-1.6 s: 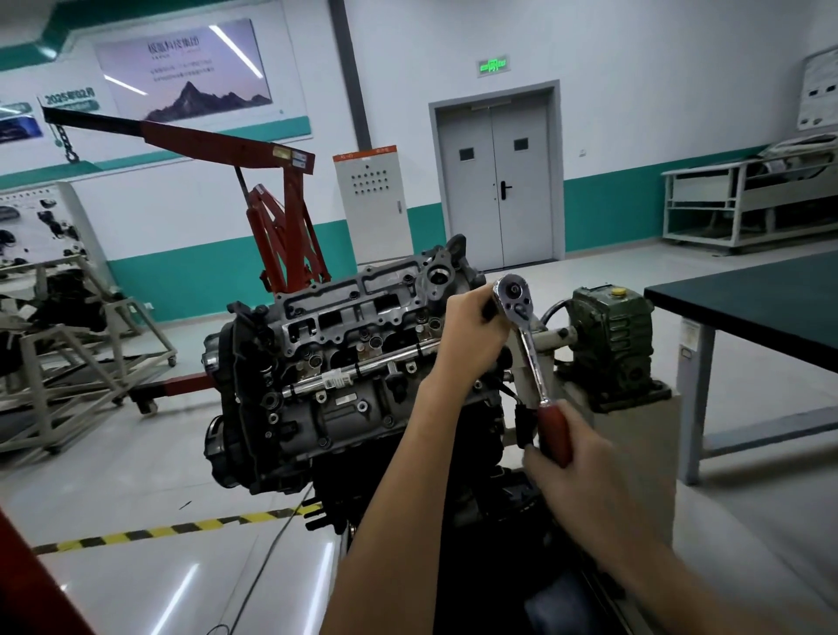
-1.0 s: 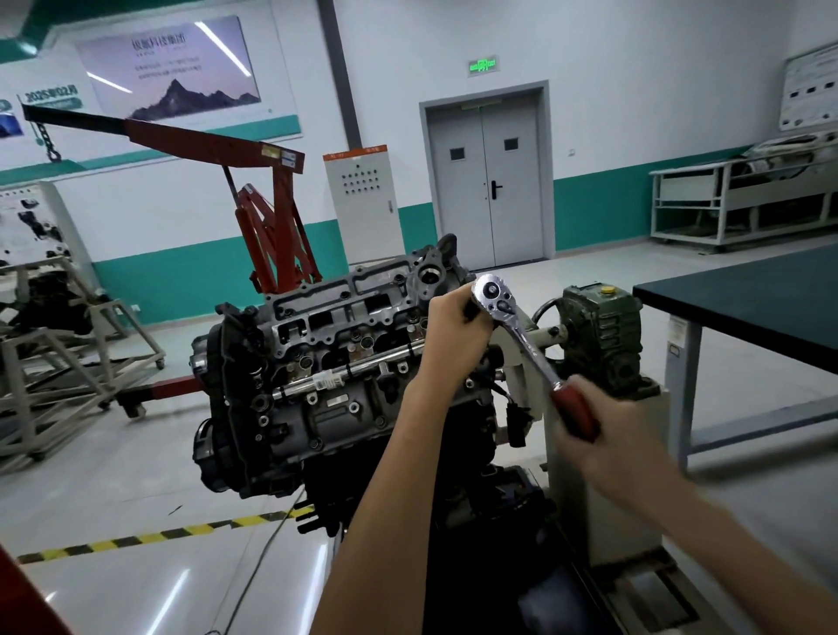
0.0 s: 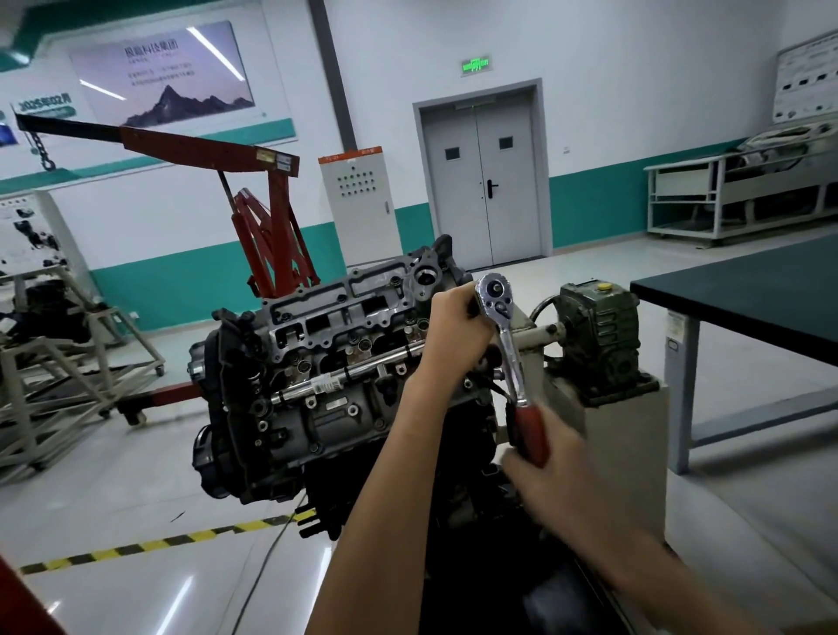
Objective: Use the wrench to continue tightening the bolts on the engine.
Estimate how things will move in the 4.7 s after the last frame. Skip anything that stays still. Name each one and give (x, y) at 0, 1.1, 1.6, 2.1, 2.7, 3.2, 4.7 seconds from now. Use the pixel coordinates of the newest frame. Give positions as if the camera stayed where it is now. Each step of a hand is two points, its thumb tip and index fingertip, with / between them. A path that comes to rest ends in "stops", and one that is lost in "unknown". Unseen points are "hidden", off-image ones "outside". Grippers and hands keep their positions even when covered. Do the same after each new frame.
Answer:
ratchet wrench with red handle: (515, 369) (498, 373) (549, 349) (547, 353) (522, 368) (492, 371) (534, 362)
right hand: (496, 451)/(499, 429) (459, 442)/(486, 455) (558, 398)/(576, 410) (552, 408)/(571, 416) (515, 436)/(529, 447) (456, 434)/(470, 454) (531, 427)/(543, 434)

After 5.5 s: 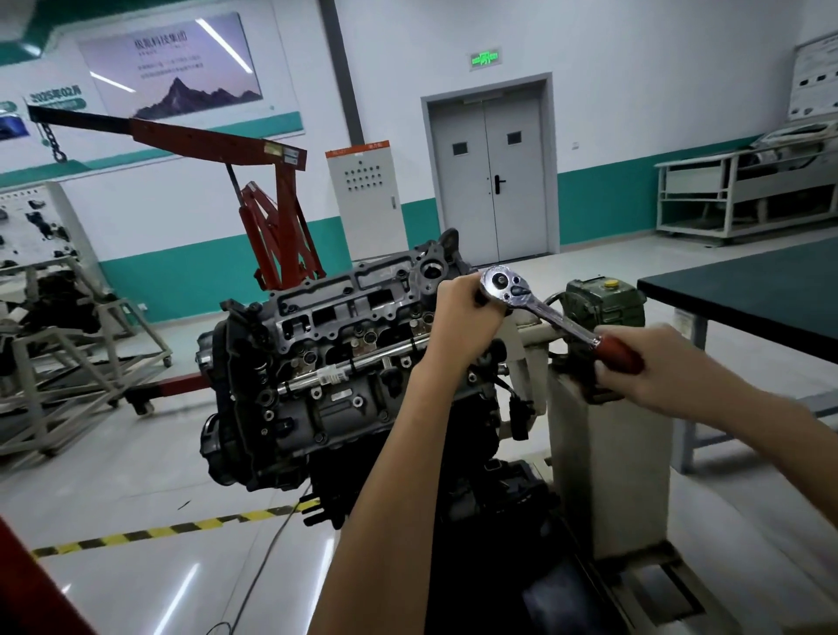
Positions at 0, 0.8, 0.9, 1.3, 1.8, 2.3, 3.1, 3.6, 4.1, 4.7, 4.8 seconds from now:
ratchet wrench with red handle: (568, 326) (532, 357) (503, 366) (565, 328) (547, 351) (496, 366) (532, 357) (488, 364) (522, 362) (534, 359) (507, 364)
right hand: (590, 375)/(594, 370) (528, 422)/(538, 422) (476, 433)/(487, 443) (592, 377)/(595, 371) (549, 421)/(558, 420) (462, 438)/(476, 448) (526, 434)/(536, 437) (451, 440)/(461, 446) (509, 435)/(520, 434) (526, 427)/(535, 421) (476, 437)/(488, 440)

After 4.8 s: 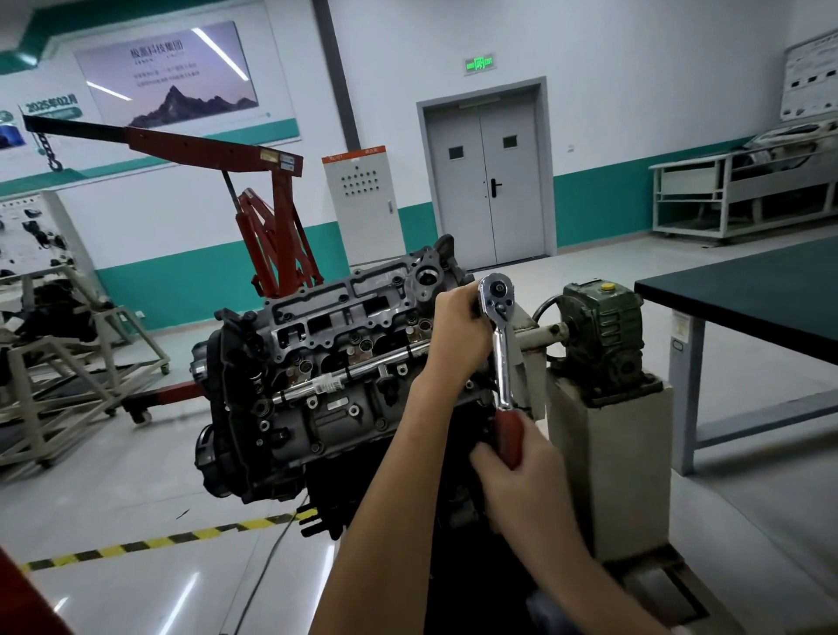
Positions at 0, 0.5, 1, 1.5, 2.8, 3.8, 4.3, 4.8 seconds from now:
ratchet wrench with red handle: (503, 372) (546, 352) (550, 348) (490, 373) (491, 374) (555, 342) (542, 357) (486, 387)
left hand: (500, 300)/(487, 318) (491, 310)/(488, 327) (495, 307)/(492, 326) (489, 302)/(473, 327) (492, 308)/(484, 318) (491, 306)/(490, 323) (500, 302)/(482, 325) (490, 306)/(477, 322)
right hand: (473, 447)/(484, 450) (561, 411)/(565, 402) (569, 415)/(573, 409) (460, 449)/(473, 452) (452, 448)/(467, 449) (579, 398)/(573, 379) (549, 432)/(553, 417) (431, 457)/(459, 464)

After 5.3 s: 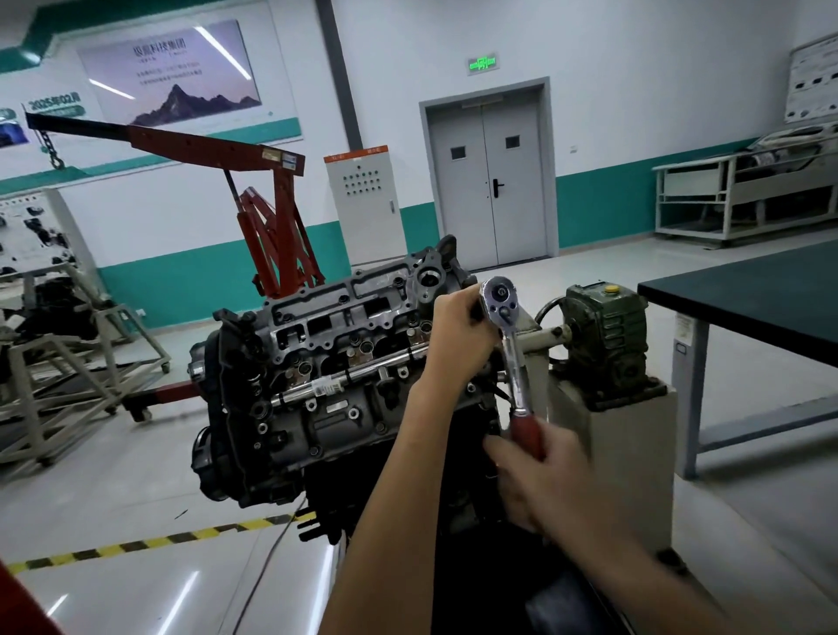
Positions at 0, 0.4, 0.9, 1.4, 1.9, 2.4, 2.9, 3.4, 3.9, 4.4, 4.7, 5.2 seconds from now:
ratchet wrench with red handle: (517, 378) (560, 347) (511, 376) (496, 378) (537, 362) (564, 338) (542, 364) (490, 379) (526, 373) (561, 337) (486, 379) (527, 372)
right hand: (480, 445)/(508, 461) (570, 405)/(594, 417) (492, 445)/(511, 462) (458, 444)/(475, 462) (538, 425)/(552, 431) (588, 388)/(596, 386) (547, 434)/(556, 435) (453, 453)/(465, 461) (512, 444)/(527, 450) (587, 393)/(595, 385) (448, 456)/(459, 457) (518, 444)/(531, 447)

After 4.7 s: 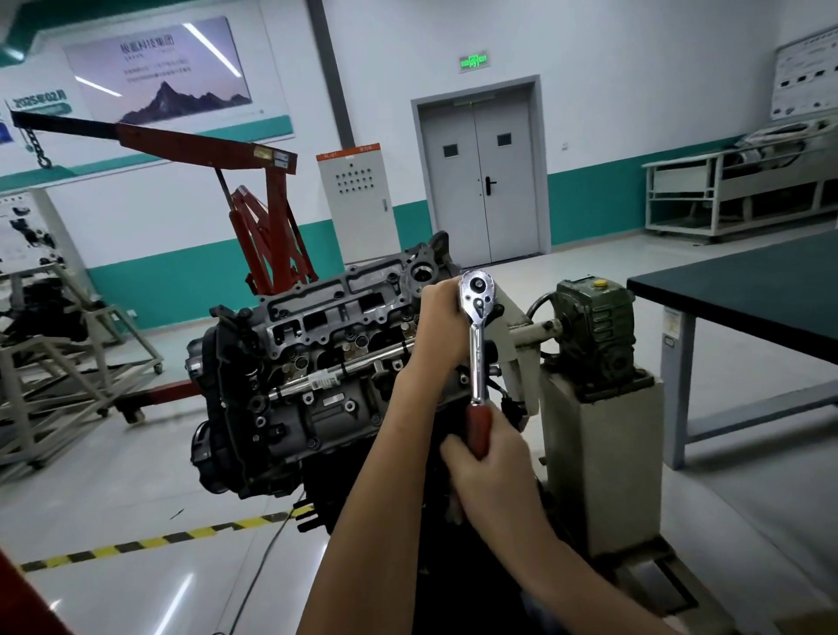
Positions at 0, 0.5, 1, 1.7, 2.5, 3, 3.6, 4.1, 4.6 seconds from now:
ratchet wrench with red handle: (478, 368) (517, 361) (545, 331) (546, 333) (506, 364) (550, 329) (549, 337) (495, 366) (492, 366)
right hand: (442, 441)/(453, 442) (509, 429)/(521, 431) (575, 375)/(574, 370) (571, 387)/(570, 379) (491, 437)/(502, 437) (578, 379)/(576, 365) (568, 401)/(570, 391) (474, 446)/(473, 434) (462, 442)/(473, 439)

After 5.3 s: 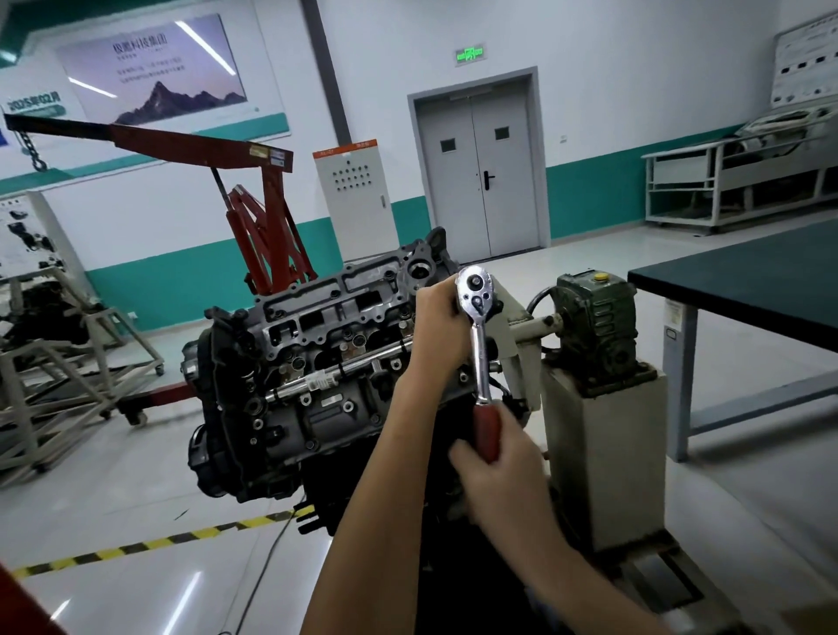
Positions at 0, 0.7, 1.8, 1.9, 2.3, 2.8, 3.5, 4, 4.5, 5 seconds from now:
ratchet wrench with red handle: (482, 364) (478, 366) (543, 334) (525, 351) (522, 370) (485, 376) (474, 370) (525, 351) (544, 336) (498, 363)
right hand: (450, 444)/(458, 441) (437, 446)/(447, 439) (566, 392)/(561, 373) (532, 421)/(533, 407) (502, 431)/(528, 433) (440, 437)/(464, 452) (437, 437)/(451, 449) (527, 412)/(541, 419) (559, 390)/(575, 393) (483, 435)/(495, 441)

